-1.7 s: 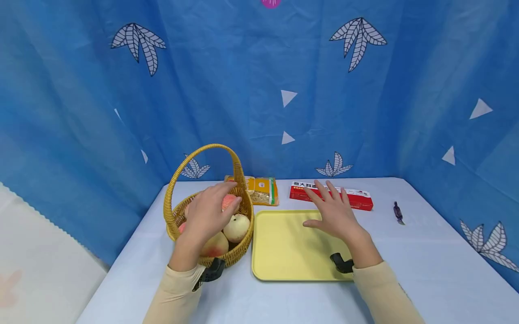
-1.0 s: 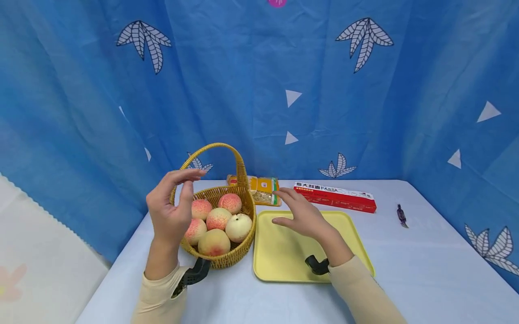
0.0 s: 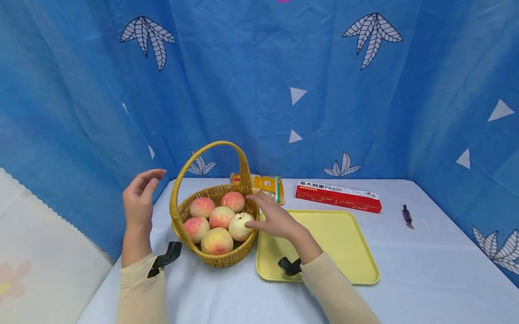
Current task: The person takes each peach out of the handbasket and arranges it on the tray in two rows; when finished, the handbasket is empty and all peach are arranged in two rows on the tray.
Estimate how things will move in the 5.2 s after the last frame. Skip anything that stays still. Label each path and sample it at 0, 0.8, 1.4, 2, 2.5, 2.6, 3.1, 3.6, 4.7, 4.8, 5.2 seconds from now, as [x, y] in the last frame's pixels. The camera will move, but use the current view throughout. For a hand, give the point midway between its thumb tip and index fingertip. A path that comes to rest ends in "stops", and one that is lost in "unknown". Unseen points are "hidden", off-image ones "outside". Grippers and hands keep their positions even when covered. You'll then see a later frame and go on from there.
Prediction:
pale peach with pink speckled top: [241, 227] [241, 227] [241, 226] [240, 226] [240, 226] [240, 226] [240, 226] [238, 221] [256, 205] [260, 204] [269, 203]
left hand: [155, 174] [184, 196] stops
right hand: [244, 212] [236, 221] [233, 224] [233, 224] [234, 224] [234, 224] [233, 224] [233, 222] [253, 204] [257, 202] [264, 201]

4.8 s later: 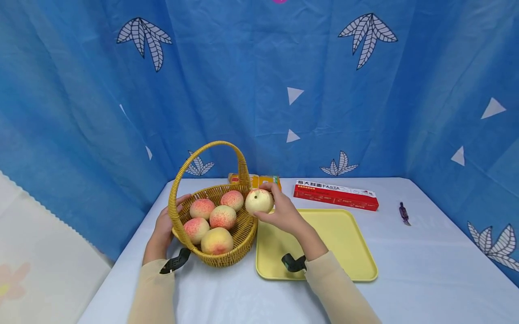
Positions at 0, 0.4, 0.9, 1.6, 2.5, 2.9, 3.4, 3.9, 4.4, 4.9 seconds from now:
pale peach with pink speckled top: [259, 203] [268, 202] [274, 205] [278, 212] [276, 214] [270, 214] [275, 214] stops
right hand: [256, 202] [263, 201] [270, 205] [273, 212] [272, 213] [267, 214] [271, 214] [271, 212] [267, 204] [253, 203]

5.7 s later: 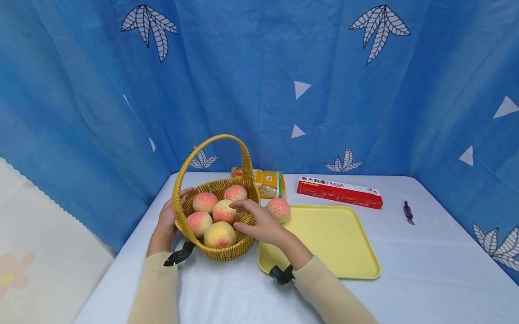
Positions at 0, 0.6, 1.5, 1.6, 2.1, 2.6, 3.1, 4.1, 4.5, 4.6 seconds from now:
yellow peach with red blush: [220, 236] [220, 236] [219, 236] [218, 237] [219, 236] [217, 229] [225, 216] [272, 199] [284, 191] [287, 190]
right hand: [230, 217] [220, 230] [212, 237] [212, 237] [212, 236] [212, 227] [223, 211] [272, 192] [283, 190] [287, 189]

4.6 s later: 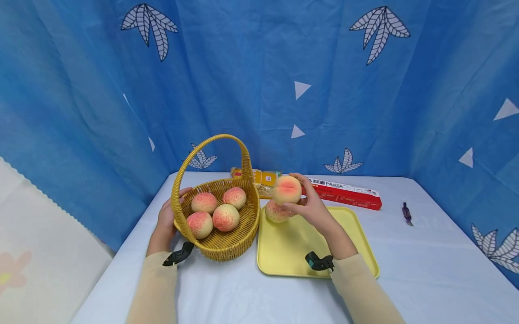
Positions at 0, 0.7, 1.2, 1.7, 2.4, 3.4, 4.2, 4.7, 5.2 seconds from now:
yellow peach with red blush: [286, 191] [300, 198] [304, 205] [306, 209] stops
right hand: [286, 190] [299, 194] [302, 201] [304, 206] [306, 207] [309, 196] [295, 194] [282, 200] [266, 207]

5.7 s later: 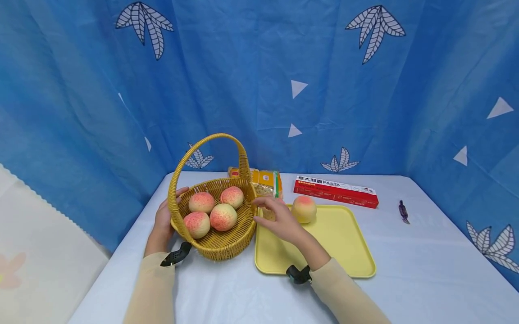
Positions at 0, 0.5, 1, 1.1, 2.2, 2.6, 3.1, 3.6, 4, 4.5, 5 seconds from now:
pink speckled peach: [223, 217] [223, 217] [223, 217] [223, 218] [223, 218] [223, 219] [222, 214] [224, 210] [227, 215] [232, 219] [249, 207]
right hand: [252, 212] [237, 215] [224, 216] [222, 216] [218, 219] [218, 219] [218, 215] [221, 210] [226, 215] [232, 219] [249, 208]

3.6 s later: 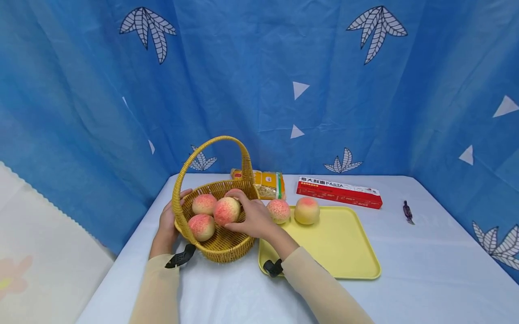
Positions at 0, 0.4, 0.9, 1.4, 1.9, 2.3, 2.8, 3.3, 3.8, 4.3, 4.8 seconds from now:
pink speckled peach: [227, 212] [230, 217] [235, 220] [252, 209] [264, 201] [283, 193] [301, 189] [312, 191] [320, 193] [329, 195] [336, 203]
right hand: [224, 212] [230, 217] [236, 221] [253, 209] [263, 201] [280, 191] [301, 186] [312, 187] [321, 187] [329, 190] [334, 199]

